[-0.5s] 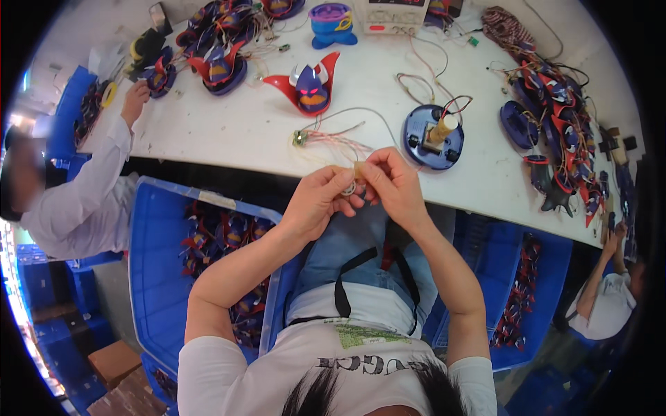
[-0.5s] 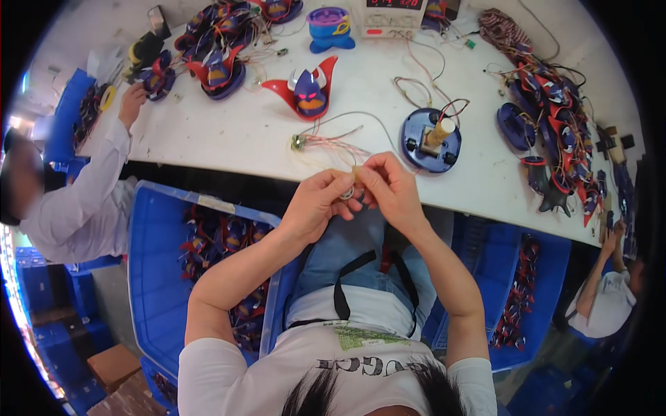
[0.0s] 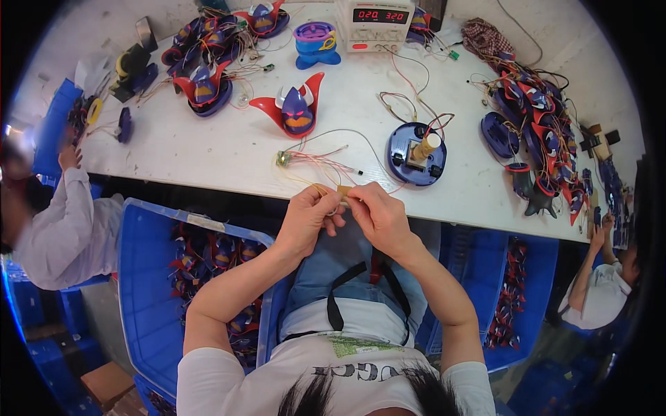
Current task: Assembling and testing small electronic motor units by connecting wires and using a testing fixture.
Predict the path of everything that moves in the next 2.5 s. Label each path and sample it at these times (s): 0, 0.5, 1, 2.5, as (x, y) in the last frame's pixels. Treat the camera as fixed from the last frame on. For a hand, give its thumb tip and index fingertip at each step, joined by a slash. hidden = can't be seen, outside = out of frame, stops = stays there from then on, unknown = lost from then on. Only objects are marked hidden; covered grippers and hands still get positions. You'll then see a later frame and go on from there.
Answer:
small tan and green circuit board with wires: (344, 191) (344, 192) (343, 192) (358, 124)
test fixture with wooden handle: (425, 149) (425, 149) (425, 149) (479, 150)
left hand: (338, 194)/(338, 199) (337, 194)/(339, 197) (338, 191)/(338, 197) (365, 175)/(349, 135)
right hand: (354, 204)/(352, 195) (355, 203)/(352, 194) (353, 203)/(351, 195) (478, 143)/(484, 140)

